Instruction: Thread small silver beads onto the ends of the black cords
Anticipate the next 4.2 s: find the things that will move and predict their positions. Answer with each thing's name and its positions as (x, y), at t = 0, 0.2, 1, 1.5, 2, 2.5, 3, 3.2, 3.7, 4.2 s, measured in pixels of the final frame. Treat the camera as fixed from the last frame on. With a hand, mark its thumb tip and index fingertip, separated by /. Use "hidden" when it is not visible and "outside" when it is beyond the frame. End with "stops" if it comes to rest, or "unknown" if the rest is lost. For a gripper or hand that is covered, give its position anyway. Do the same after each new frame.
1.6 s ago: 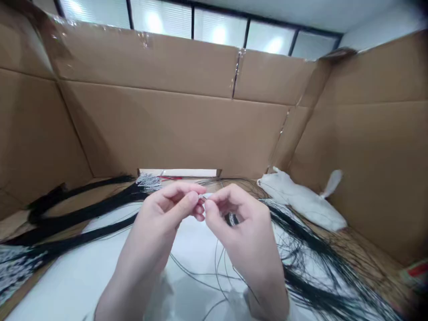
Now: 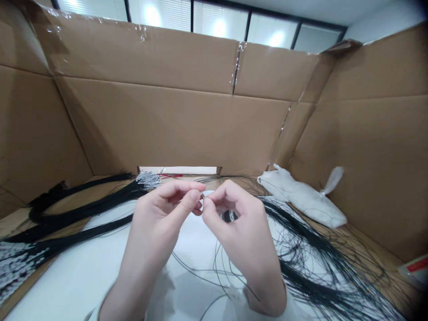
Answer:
black cord strung with silver beads: (203, 197) (202, 197) (202, 197) (202, 198) (201, 198) (190, 198) (184, 198) (180, 196) (179, 193) (175, 191)
left hand: (200, 191)/(203, 188) (201, 192)/(204, 189) (201, 190)/(203, 190) (202, 193)/(205, 192) (200, 195)/(204, 196) (190, 198)/(195, 186) (175, 192)/(178, 185) (173, 189)/(175, 185) (166, 183)/(178, 187) (166, 179)/(169, 180)
right hand: (209, 202)/(210, 212) (209, 202)/(210, 212) (209, 202)/(212, 214) (208, 204)/(209, 216) (207, 203)/(207, 213) (194, 203)/(189, 204) (185, 198)/(185, 201) (183, 194)/(183, 199) (183, 196)/(182, 197) (176, 206)/(177, 193)

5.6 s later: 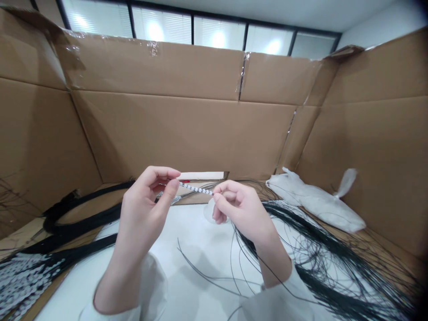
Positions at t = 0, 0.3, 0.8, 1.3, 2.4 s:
black cord strung with silver beads: (197, 189) (198, 188) (198, 189) (197, 201) (205, 197)
left hand: (178, 181)/(179, 177) (178, 184)/(178, 174) (179, 185)/(182, 178) (174, 194)/(180, 198) (190, 199)/(192, 200)
right hand: (214, 193)/(215, 199) (215, 193)/(217, 199) (214, 195)/(216, 200) (211, 203)/(215, 210) (220, 196)/(224, 203)

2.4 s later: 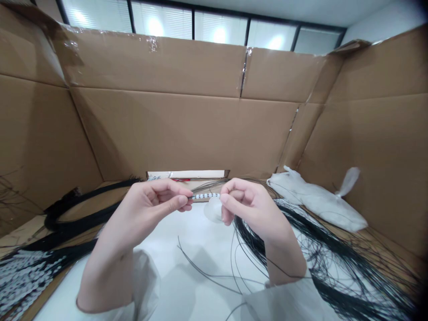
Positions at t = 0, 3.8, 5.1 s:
black cord strung with silver beads: (206, 195) (188, 192) (176, 201)
plain thin black cord: (207, 275) (207, 275) (201, 249)
left hand: (191, 197)/(192, 199) (185, 193)/(183, 192) (197, 249)/(200, 245)
right hand: (221, 194)/(225, 202) (238, 247)/(233, 237) (207, 246)/(206, 252)

